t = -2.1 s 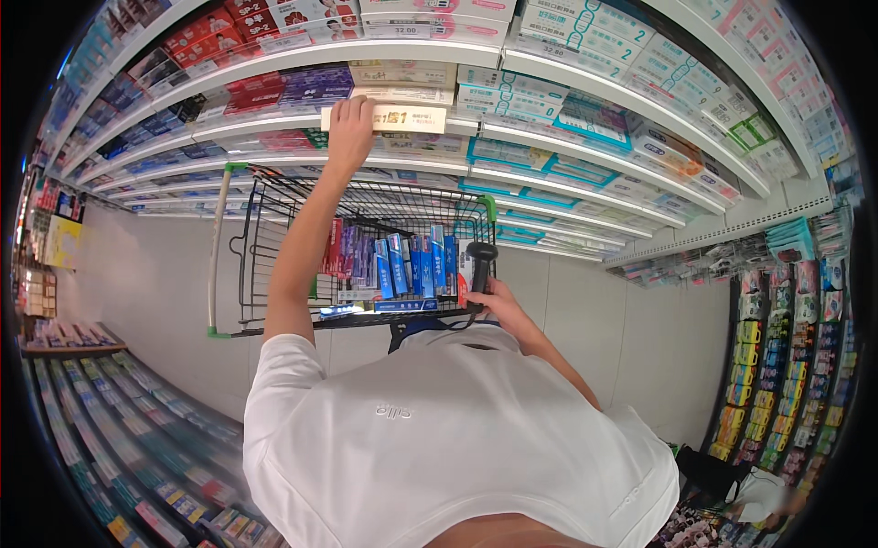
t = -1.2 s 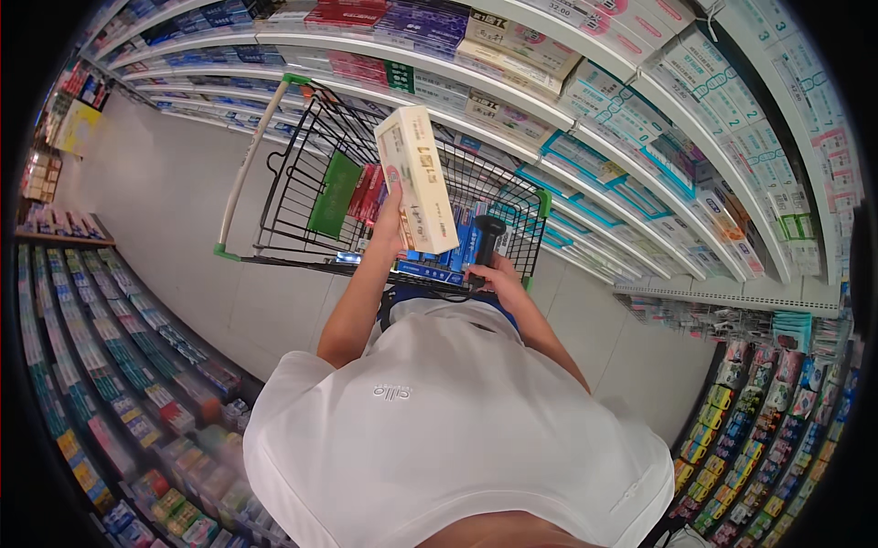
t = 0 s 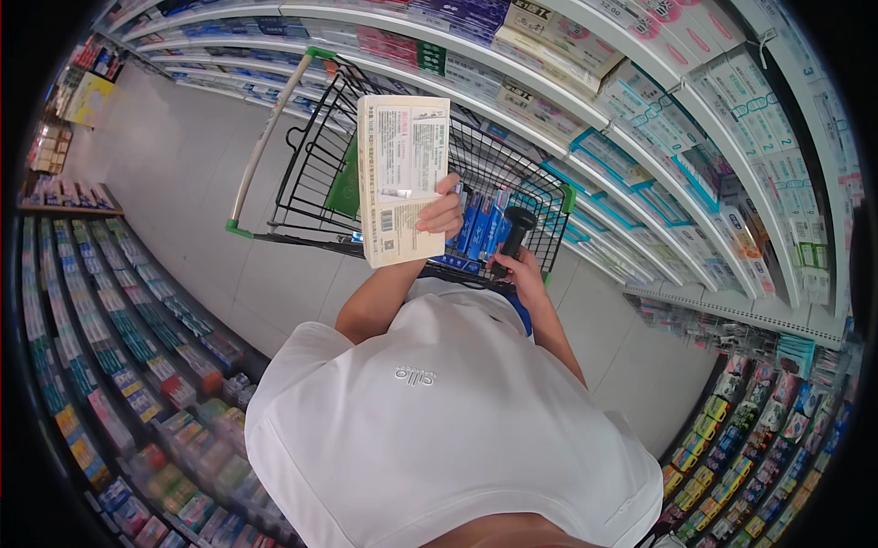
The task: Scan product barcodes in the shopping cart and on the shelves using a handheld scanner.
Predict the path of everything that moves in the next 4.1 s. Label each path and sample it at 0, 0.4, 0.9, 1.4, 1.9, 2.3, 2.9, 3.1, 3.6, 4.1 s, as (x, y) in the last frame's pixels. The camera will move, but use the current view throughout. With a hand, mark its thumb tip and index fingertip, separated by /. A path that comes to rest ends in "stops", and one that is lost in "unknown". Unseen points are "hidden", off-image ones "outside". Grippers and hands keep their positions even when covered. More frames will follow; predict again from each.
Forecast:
cream toothpaste box: (403, 179) (426, 159) (448, 158) (447, 156) (420, 167) (398, 185) (418, 195) (459, 189) (503, 208) (503, 207)
black handheld barcode scanner: (516, 234) (520, 237) (514, 232) (516, 230) (512, 234) (511, 239) (514, 238) (534, 226) (555, 219) (568, 207)
left hand: (419, 170)/(433, 194) (419, 152)/(454, 160) (440, 161)/(443, 155) (426, 152)/(448, 148) (414, 169)/(435, 168) (392, 172)/(450, 156) (403, 179)/(436, 166) (444, 187)/(448, 169) (483, 215)/(483, 178) (481, 229)/(503, 221)
right hand: (498, 255)/(498, 249) (501, 259)/(502, 253) (496, 257)/(498, 250) (498, 255)/(500, 248) (494, 257)/(496, 251) (492, 262)/(493, 256) (494, 263)/(497, 253) (504, 253)/(512, 239) (510, 236)/(524, 225) (519, 232)/(535, 215)

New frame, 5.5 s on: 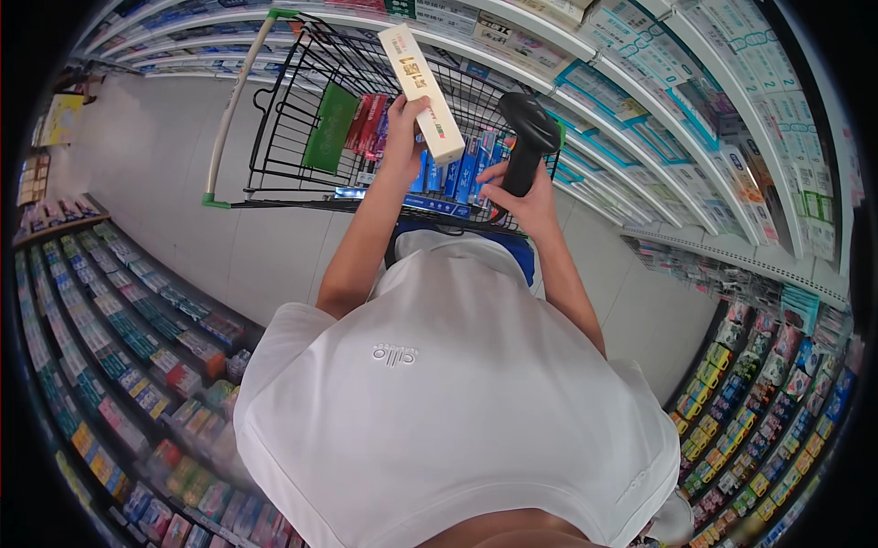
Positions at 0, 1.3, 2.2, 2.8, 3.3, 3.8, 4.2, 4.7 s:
cream toothpaste box: (421, 93) (395, 122) (417, 79) (428, 76) (483, 103) (481, 143) (460, 158) (457, 171)
black handheld barcode scanner: (527, 140) (513, 160) (522, 160) (528, 161) (547, 134) (550, 143) (546, 137) (481, 213)
left hand: (425, 102)/(419, 93) (386, 130)/(426, 141) (413, 104)/(408, 73) (442, 127)/(379, 70) (486, 162)/(427, 83) (421, 114)/(459, 115) (421, 132)/(462, 125) (446, 134)/(473, 137)
right hand: (486, 190)/(506, 143) (485, 184)/(489, 167) (500, 181)/(497, 163) (505, 183)/(505, 165) (505, 134)/(530, 125) (529, 142)/(521, 126) (510, 149)/(524, 137) (476, 242)/(476, 221)

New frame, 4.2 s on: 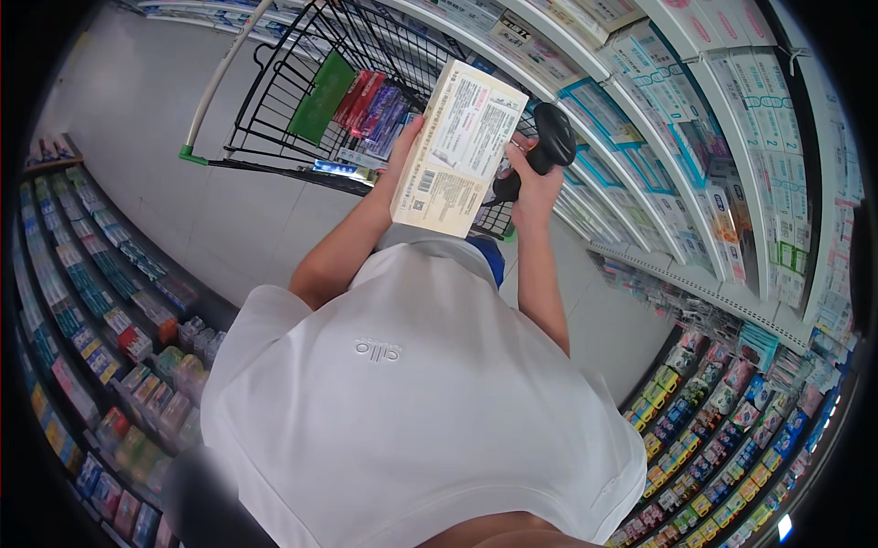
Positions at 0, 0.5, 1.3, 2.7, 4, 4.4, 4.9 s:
cream toothpaste box: (458, 149) (451, 162) (474, 171) (406, 144) (405, 135) stops
black handheld barcode scanner: (547, 145) (470, 209) (501, 196) (531, 246) (516, 183) (538, 196) (538, 208)
left hand: (421, 116)/(465, 117) (446, 123)/(472, 131) (471, 136)/(491, 143) (412, 139)/(392, 129) (487, 45)/(493, 14) outside outside
right hand: (510, 150)/(525, 141) (460, 237)/(462, 216) (495, 224)/(494, 210) (515, 251)/(524, 256) (505, 199)/(508, 195) (526, 209)/(526, 207) (526, 220)/(527, 218)

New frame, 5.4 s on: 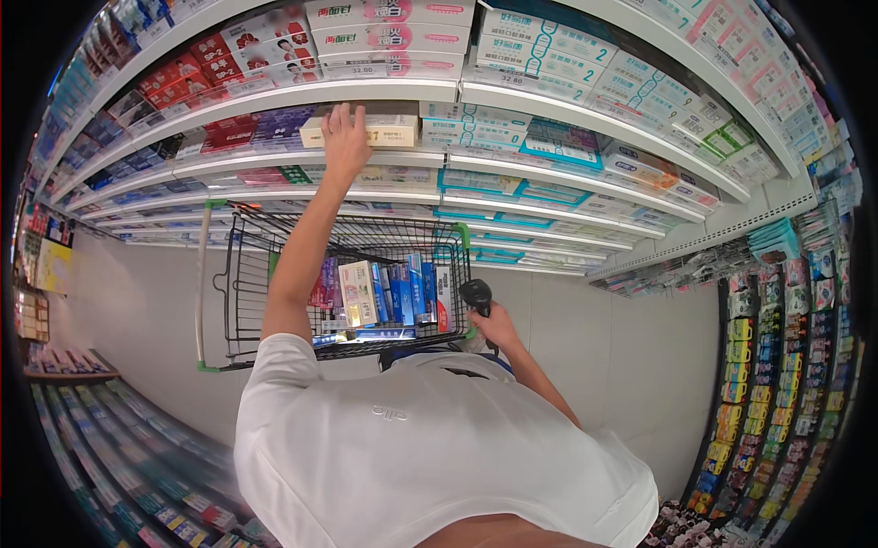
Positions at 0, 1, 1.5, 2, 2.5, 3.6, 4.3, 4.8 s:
cream toothpaste box: (359, 130) (344, 300) (396, 305) (433, 324) (441, 326) (437, 321) (445, 313) (452, 307)
black handheld barcode scanner: (477, 297) (449, 283) (470, 288) (517, 278) (516, 277) (516, 265) (503, 278) (496, 281)
left hand: (359, 133)/(359, 109) (337, 300)/(332, 297) (390, 308)/(386, 303) (429, 325)/(423, 321) (435, 329)/(429, 324) (433, 329)/(425, 322) (426, 319)/(433, 305) (427, 313)/(436, 299)
right hand: (469, 313)/(474, 311) (441, 303)/(442, 293) (470, 302)/(464, 295) (515, 283)/(510, 286) (522, 284)/(514, 284) (518, 297)/(512, 278) (507, 321)/(501, 285) (499, 330)/(498, 287)

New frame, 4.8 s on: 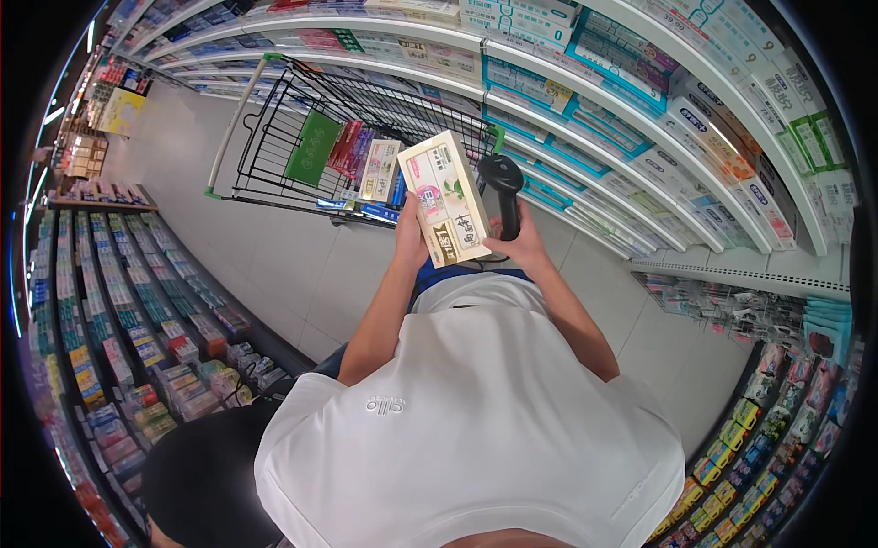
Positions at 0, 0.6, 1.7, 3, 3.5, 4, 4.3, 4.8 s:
cream toothpaste box: (446, 199) (449, 196) (427, 213) (438, 216) stops
black handheld barcode scanner: (503, 189) (498, 189) (518, 196) (457, 260) stops
left hand: (413, 191)/(433, 184) (416, 185)/(440, 178) (433, 196)/(475, 199) (460, 223)/(462, 202) (438, 210)/(462, 200) (426, 203)/(458, 196) (425, 202)/(457, 195) (472, 231)/(467, 205)
right hand: (485, 242)/(506, 199) (480, 246)/(506, 196) (502, 235)/(511, 204) (480, 286)/(472, 259) (482, 285)/(472, 257) stops

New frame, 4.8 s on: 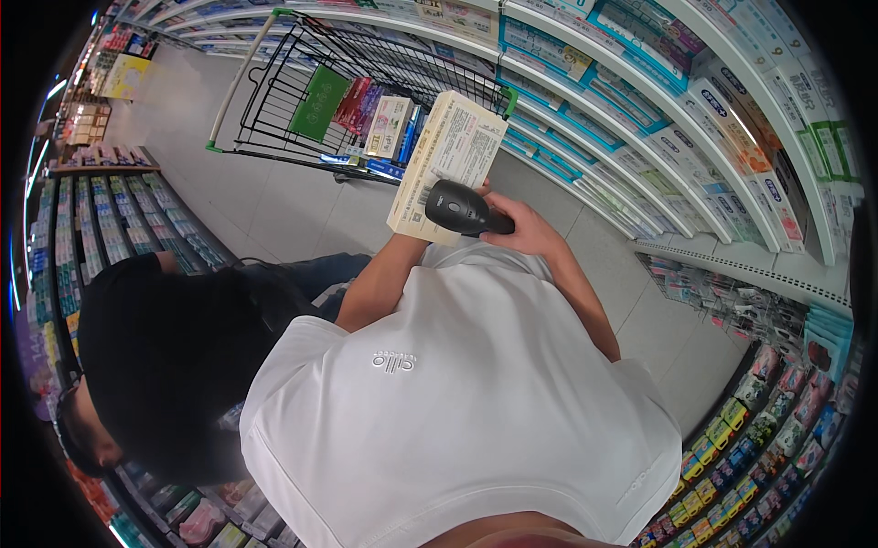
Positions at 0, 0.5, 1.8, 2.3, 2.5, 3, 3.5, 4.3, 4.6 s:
cream toothpaste box: (446, 167) hidden hidden (391, 132) (400, 132) (418, 128) stops
black handheld barcode scanner: (464, 211) (469, 200) (448, 149) (445, 152) (446, 155) (448, 173) (444, 160) (444, 128) (462, 133)
right hand: (485, 239)/(478, 209) (488, 229)/(486, 199) (455, 183)/(463, 164) (438, 185)/(454, 172) (433, 182)/(451, 177) (428, 197)/(447, 197) (426, 184)/(445, 186) (426, 153)/(442, 154) (449, 162)/(462, 161)

